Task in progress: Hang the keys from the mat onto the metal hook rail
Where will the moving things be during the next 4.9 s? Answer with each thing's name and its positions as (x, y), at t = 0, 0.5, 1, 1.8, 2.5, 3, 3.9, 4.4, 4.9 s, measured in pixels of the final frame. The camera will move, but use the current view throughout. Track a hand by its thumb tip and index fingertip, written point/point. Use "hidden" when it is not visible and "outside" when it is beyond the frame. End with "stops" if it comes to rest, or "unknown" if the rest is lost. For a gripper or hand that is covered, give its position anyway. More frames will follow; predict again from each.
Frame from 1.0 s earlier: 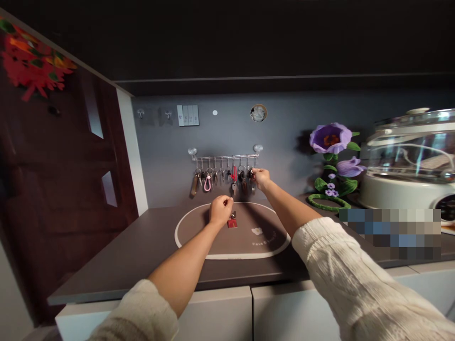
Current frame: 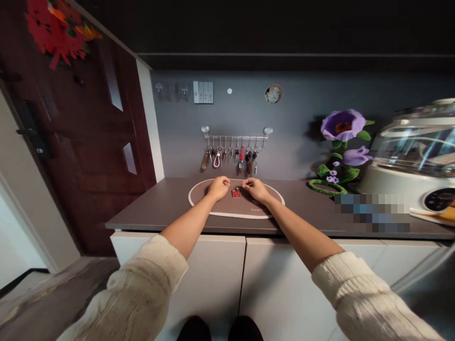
key with red square tag: (235, 192) (236, 192) (237, 189) (238, 182) (243, 181) (264, 161) (266, 155) stops
left hand: (228, 185)/(230, 183) (229, 184)/(231, 184) (231, 183)/(233, 184) (236, 178)/(237, 180) (238, 179)/(238, 180) (235, 181)/(236, 184) (235, 182)/(236, 183) (235, 182)/(235, 179) (232, 184)/(219, 156)
right hand: (242, 186)/(243, 187) (236, 188)/(238, 191) (238, 183)/(240, 186) (240, 175)/(240, 178) (244, 174)/(245, 175) (265, 156)/(266, 158) (266, 151)/(267, 150) (268, 155)/(270, 156) (254, 177)/(268, 156)

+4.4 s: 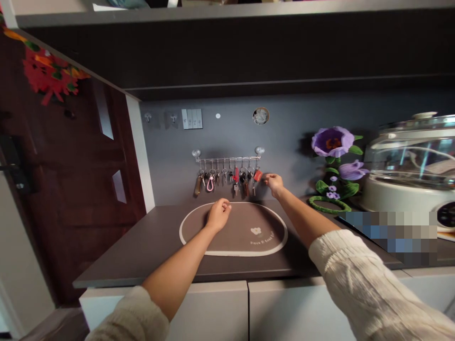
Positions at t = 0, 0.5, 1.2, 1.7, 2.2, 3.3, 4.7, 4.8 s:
key with red square tag: (257, 176) (257, 176) (257, 176) (257, 176) (253, 173) (248, 193) hidden hidden
keys with pink loop strap: (210, 183) (210, 183) (210, 183) (210, 183) hidden (212, 213) stops
keys with brown strap: (198, 185) (198, 185) (198, 185) (198, 185) hidden (208, 207) (211, 220) (211, 220)
dark key on ring: (252, 182) (252, 182) (252, 182) (252, 182) (247, 175) (247, 193) hidden hidden
black keys with dark strap: (245, 182) (245, 182) (245, 182) (245, 182) (243, 176) (246, 195) (237, 217) (237, 217)
left hand: (229, 207)/(230, 203) (225, 214)/(209, 183) (209, 228)/(193, 197) (209, 182)/(196, 174) unknown
right hand: (262, 174)/(264, 175) (248, 204)/(261, 178) (247, 223)/(254, 194) (253, 178)/(266, 170) (236, 175)/(256, 170) (241, 199)/(240, 184) (222, 171)/(227, 174) (226, 167)/(230, 171)

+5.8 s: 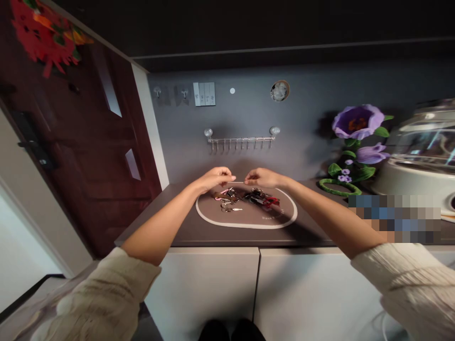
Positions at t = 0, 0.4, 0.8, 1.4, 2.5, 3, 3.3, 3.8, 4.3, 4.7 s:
small black-headed key: hidden hidden hidden hidden (229, 189) (229, 187) (228, 185) (223, 176) (213, 155) (213, 155)
left hand: (237, 178)/(231, 179) (215, 165)/(212, 188) (212, 172)/(209, 194) (221, 174)/(222, 177) (226, 186)/(228, 188) (225, 182)/(227, 185) (225, 181)/(227, 184) (215, 173)/(218, 176) (205, 172)/(207, 176) (206, 173)/(207, 177)
right hand: (244, 183)/(248, 182) (264, 164)/(267, 188) (265, 171)/(267, 193) (236, 173)/(237, 174) (229, 186)/(231, 189) (229, 179)/(231, 181) (228, 180)/(231, 181) (225, 173)/(226, 175) (217, 150)/(215, 152) (216, 149)/(214, 150)

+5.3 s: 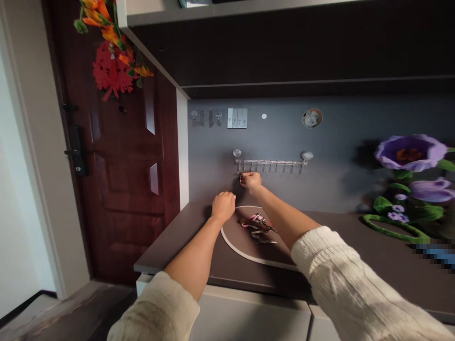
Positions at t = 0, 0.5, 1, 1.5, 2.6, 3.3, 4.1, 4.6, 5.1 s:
keys with pink loop strap: (255, 219) (255, 219) (255, 219) (259, 222) (256, 209) (256, 214) (253, 212) (252, 203) (246, 181)
left hand: (234, 196)/(233, 201) (242, 201)/(242, 204) (253, 215)/(254, 214) (254, 218)/(255, 218) (251, 206)/(253, 200) (253, 203)/(254, 203) (252, 200)/(252, 202) (243, 199)/(246, 201) (240, 200)/(242, 202)
right hand: (243, 175)/(242, 176) (253, 179)/(252, 180) (262, 213)/(261, 213) (260, 218)/(260, 219) (262, 202)/(259, 203) (262, 200)/(259, 203) (258, 202)/(258, 203) (257, 191)/(258, 193) (252, 171)/(251, 173)

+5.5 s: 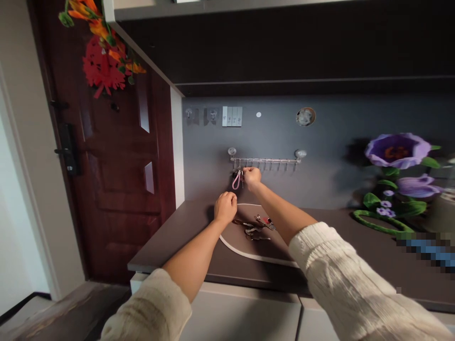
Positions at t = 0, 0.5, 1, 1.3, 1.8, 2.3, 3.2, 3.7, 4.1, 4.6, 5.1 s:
keys with brown strap: (245, 224) (245, 224) (245, 224) (245, 224) (245, 224) (256, 222) (250, 214) (250, 209) (252, 210) (252, 216) (250, 214)
left hand: (234, 197)/(236, 200) (234, 197)/(236, 199) (236, 200)/(238, 203) (239, 204)/(242, 205) (254, 217)/(253, 217) (255, 220)/(255, 225) (247, 204)/(248, 207) (245, 202)/(248, 206) (248, 205)/(249, 208) (255, 208)/(254, 208) (253, 205)/(252, 206)
right hand: (244, 168)/(242, 169) (242, 171)/(241, 173) (249, 177)/(249, 176) (255, 186)/(255, 187) (260, 217)/(259, 218) (261, 217)/(258, 218) (253, 210)/(253, 211) (256, 205)/(254, 207) (261, 198)/(259, 201) (259, 200)/(258, 203) (258, 202)/(258, 205)

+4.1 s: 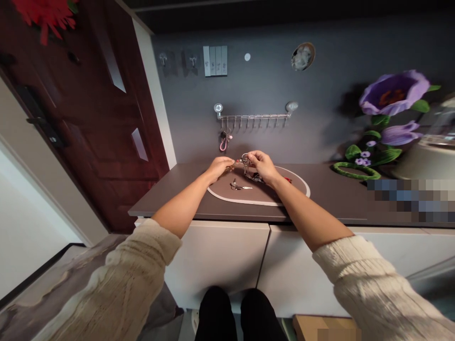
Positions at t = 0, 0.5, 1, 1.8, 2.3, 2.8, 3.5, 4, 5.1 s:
keys with brown strap: (238, 165) (238, 169) (235, 168) (231, 160) (232, 138) (233, 139) stops
left hand: (235, 161)/(236, 164) (241, 163)/(241, 163) (240, 160)/(239, 162) (231, 151)/(231, 152) (228, 158)/(230, 160) (228, 160)/(232, 161) (235, 165)/(237, 166) (236, 176)/(239, 175) (232, 170)/(232, 171)
right hand: (248, 153)/(246, 157) (245, 155)/(245, 159) (244, 157)/(245, 161) (237, 145)/(239, 149) (242, 126)/(239, 129) (241, 129)/(240, 131) (242, 133)/(240, 135) (246, 160)/(244, 159) (245, 167)/(239, 166)

